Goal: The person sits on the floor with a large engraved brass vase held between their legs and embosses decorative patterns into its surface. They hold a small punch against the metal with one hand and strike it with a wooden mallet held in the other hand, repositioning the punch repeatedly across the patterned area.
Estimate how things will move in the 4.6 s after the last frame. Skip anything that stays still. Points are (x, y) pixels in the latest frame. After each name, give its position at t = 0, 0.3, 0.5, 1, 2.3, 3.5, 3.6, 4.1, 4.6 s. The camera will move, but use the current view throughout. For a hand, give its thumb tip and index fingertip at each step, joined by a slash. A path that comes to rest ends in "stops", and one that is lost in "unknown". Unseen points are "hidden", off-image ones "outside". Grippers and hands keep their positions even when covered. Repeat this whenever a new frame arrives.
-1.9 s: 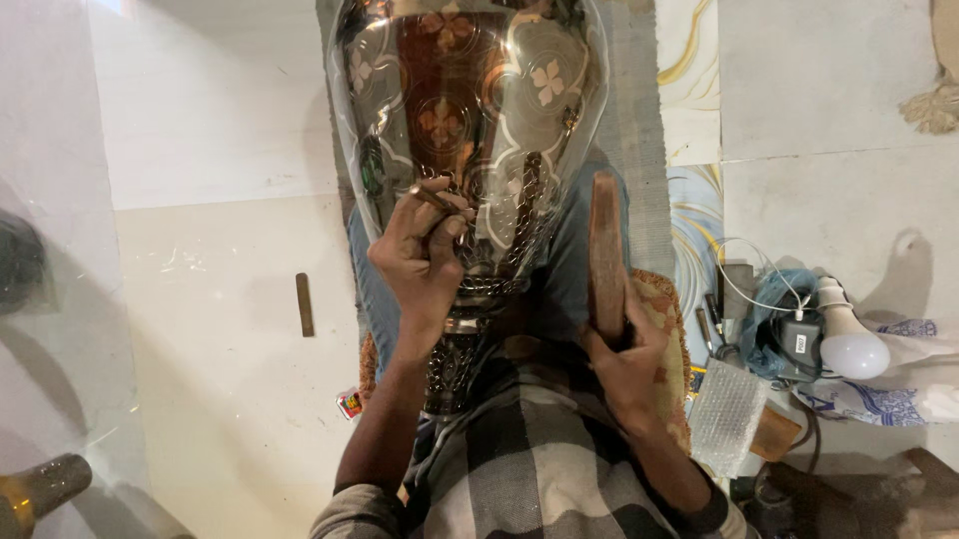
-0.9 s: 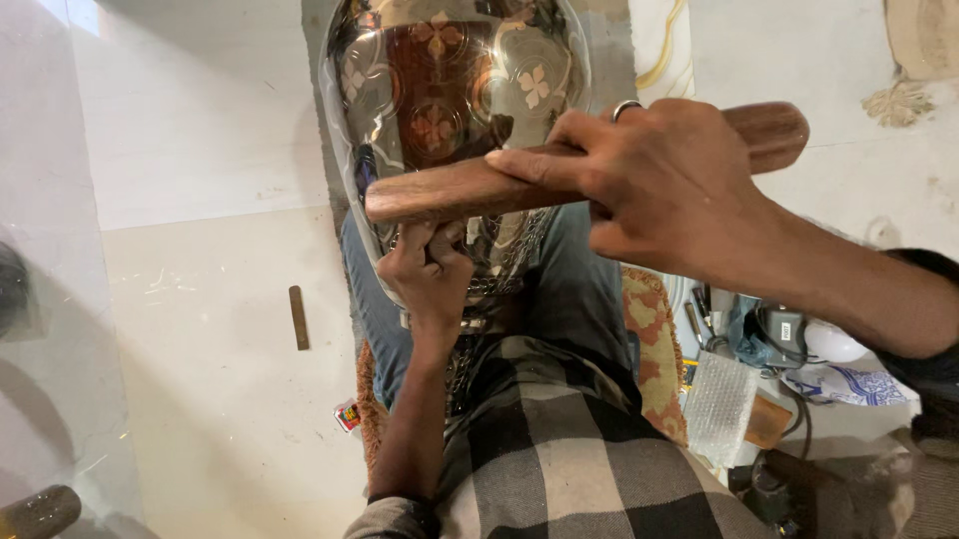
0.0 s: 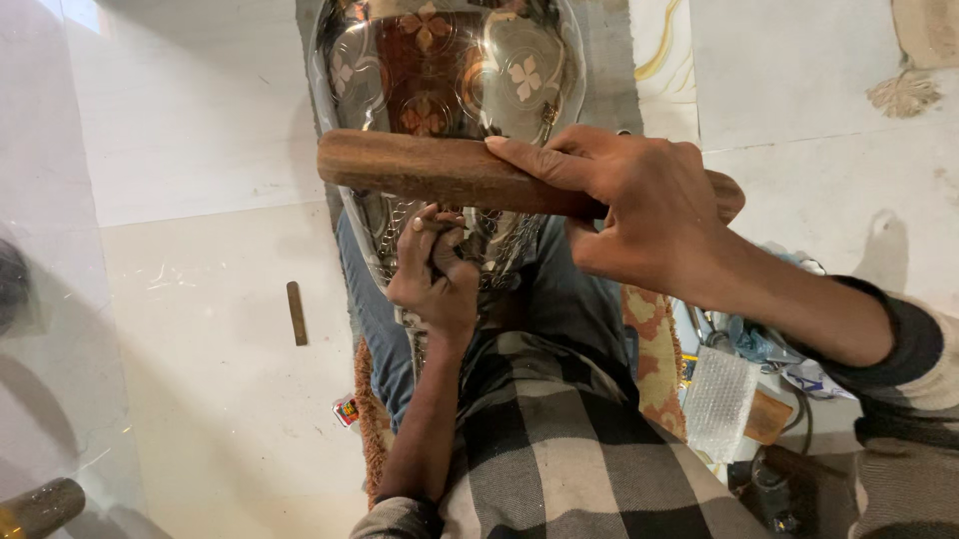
wooden mallet stick: (524, 177) (508, 193) (458, 167) (564, 168) (601, 256) (550, 173) (518, 192) (525, 198) (508, 193)
left hand: (431, 229)/(427, 209) (430, 240)/(424, 216) (430, 246)/(422, 215) (453, 238)/(458, 189) (435, 220)/(426, 193) (432, 244)/(418, 213) (430, 245)/(418, 215) (442, 242)/(431, 228) (451, 239)/(454, 228)
right hand: (581, 212)/(492, 147) (549, 209)/(468, 183) (530, 200)/(450, 161) (598, 195)/(510, 142) (587, 312)/(609, 249) (553, 205)/(455, 170) (557, 196)/(466, 171) (574, 221)/(487, 167) (577, 212)/(506, 165)

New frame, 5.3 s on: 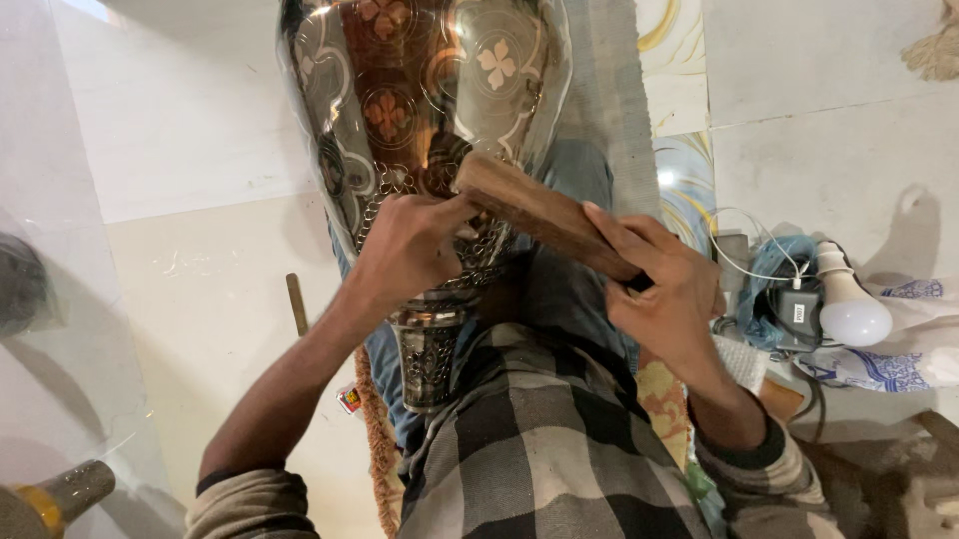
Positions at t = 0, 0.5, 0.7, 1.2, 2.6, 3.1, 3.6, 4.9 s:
wooden mallet stick: (569, 229) (580, 293) (583, 271) (494, 214) (526, 219) (537, 236) (477, 233) (602, 283)
small metal punch: (468, 214) (476, 187) (404, 220) (418, 234) hidden hidden hidden (430, 201)
left hand: (447, 239)/(491, 198) (469, 195)/(497, 175) (423, 222)/(418, 202) (405, 242)/(410, 216) (416, 257)/(410, 243) (447, 263)/(420, 248) (442, 261)/(437, 251) (438, 211)/(446, 194)
right hand: (610, 275)/(614, 196) (572, 344)/(597, 288) (569, 319)/(593, 266) (548, 261)/(517, 192) (547, 235)/(454, 198) (505, 256)/(440, 243) (546, 233)/(480, 205) (583, 335)/(602, 294)

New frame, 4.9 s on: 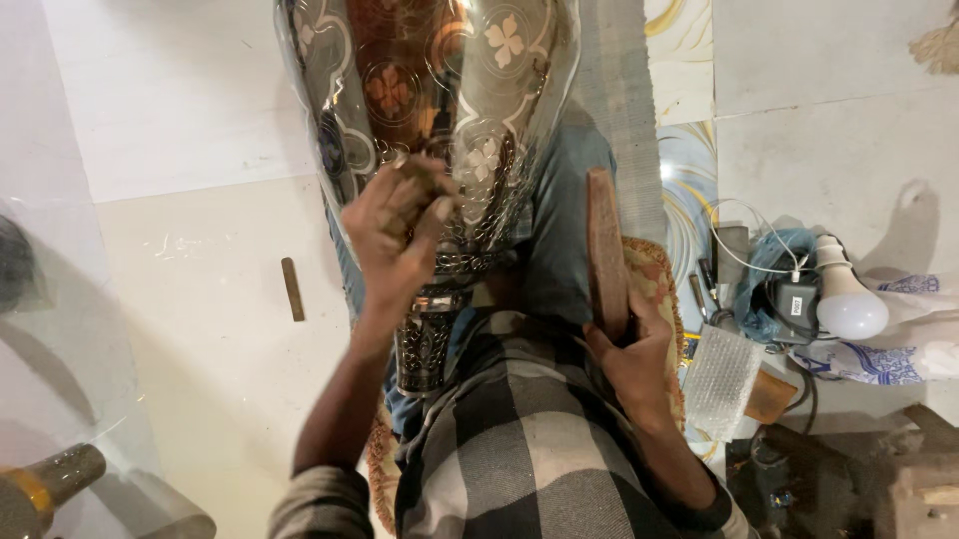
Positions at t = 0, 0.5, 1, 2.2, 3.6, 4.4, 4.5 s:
wooden mallet stick: (607, 269) (510, 217) (494, 252) (486, 254) (486, 267) (527, 228) (625, 189)
small metal punch: (435, 178) (421, 229) hidden hidden hidden (390, 244) (339, 232)
left hand: (442, 190)/(451, 172) (410, 233)/(411, 209) (457, 257)/(427, 237) (449, 241)/(437, 227) (466, 258)/(437, 240) (409, 243)/(391, 232) (364, 231)/(330, 210)
right hand: (587, 322)/(607, 280) (566, 275)/(545, 206) (530, 261)/(437, 237) (533, 246)/(472, 238) (513, 239)/(438, 239) (591, 271)/(565, 201) (583, 242)/(601, 211)

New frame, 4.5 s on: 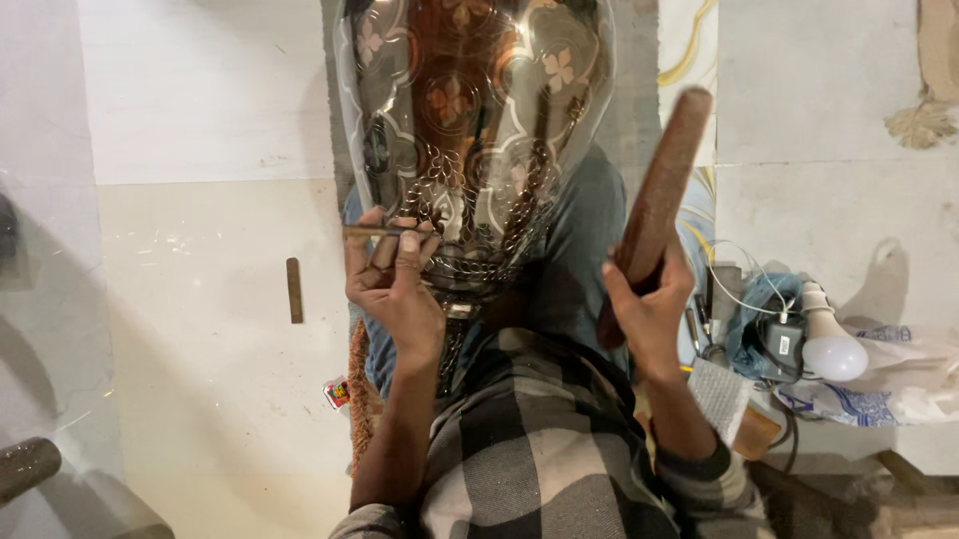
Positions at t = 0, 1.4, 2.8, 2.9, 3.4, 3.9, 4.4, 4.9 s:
wooden mallet stick: (653, 217) (696, 164) (619, 254) (635, 257) (564, 241) (486, 136) (433, 106) (553, 136)
small metal punch: (387, 232) (526, 173) (520, 155) (464, 115) (410, 187) (421, 181) (433, 176) (463, 178)
left hand: (411, 234)/(380, 211) (470, 188)/(530, 163) (494, 164)/(532, 146) (462, 135)/(481, 104) (413, 193)/(397, 161) (403, 217)/(393, 170) (425, 187)/(426, 151) (436, 199)/(461, 159)
right hand: (610, 263)/(629, 236) (653, 237)/(688, 177) (635, 312)/(655, 249) (621, 312)/(653, 259) (568, 289)/(587, 229) (510, 176)/(406, 137) (535, 159)/(456, 59) (600, 225)/(592, 124)

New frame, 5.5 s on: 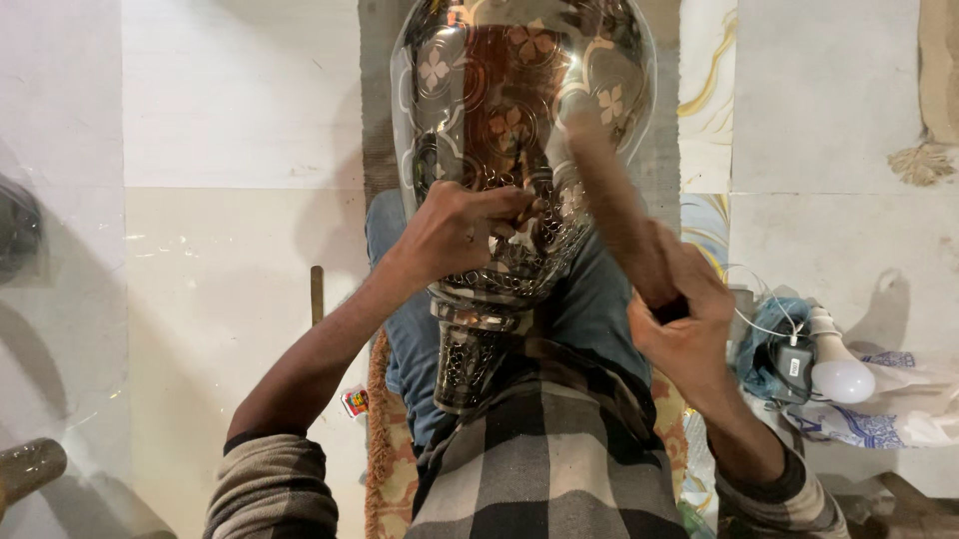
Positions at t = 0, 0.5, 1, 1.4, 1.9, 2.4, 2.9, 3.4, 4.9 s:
wooden mallet stick: (629, 232) (618, 250) (607, 283) (675, 294) (610, 207) (585, 174) (529, 142) (598, 177) (633, 256)
small metal punch: (524, 205) (520, 205) (545, 221) (538, 222) (503, 193) (480, 205) (476, 202) (480, 224) (540, 203)
left hand: (494, 233)/(530, 196) (486, 226)/(524, 193) (494, 218)/(558, 208) (495, 219)/(557, 213) (481, 225)/(506, 187) (469, 209)/(479, 181) (464, 215)/(473, 179) (466, 227)/(472, 208) (496, 207)/(545, 196)
right hand: (647, 291)/(662, 224) (657, 318)/(657, 243) (602, 342)/(626, 287) (632, 328)/(678, 289) (658, 259)/(641, 184) (648, 216)/(579, 147) (594, 182)/(520, 93) (649, 202)/(561, 158) (642, 306)/(660, 243)

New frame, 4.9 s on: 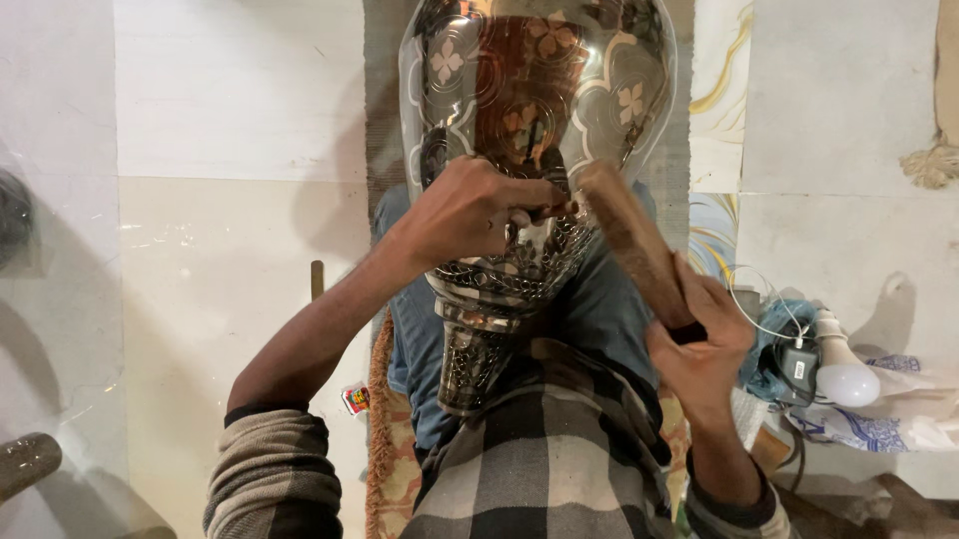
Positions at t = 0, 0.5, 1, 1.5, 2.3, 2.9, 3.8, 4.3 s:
wooden mallet stick: (647, 266) (638, 235) (653, 158) (641, 172) (640, 166) (573, 148) (699, 330) (661, 327)
small metal punch: (554, 210) (527, 196) (510, 192) (499, 196) (487, 210) (480, 201) (555, 227) (484, 116)
left hand: (509, 213)/(560, 203) (498, 213)/(542, 183) (487, 214)/(508, 174) (483, 205)/(498, 184) (471, 217)/(482, 194) (467, 224)/(466, 176) (522, 218)/(577, 225) (484, 128)/(490, 103)
right hand: (654, 317)/(676, 254) (672, 290)/(685, 213) (672, 242)/(641, 151) (670, 218)/(601, 137) (657, 196)/(561, 143) (622, 188)/(539, 119) (641, 348)/(681, 324) (620, 356)/(647, 331)

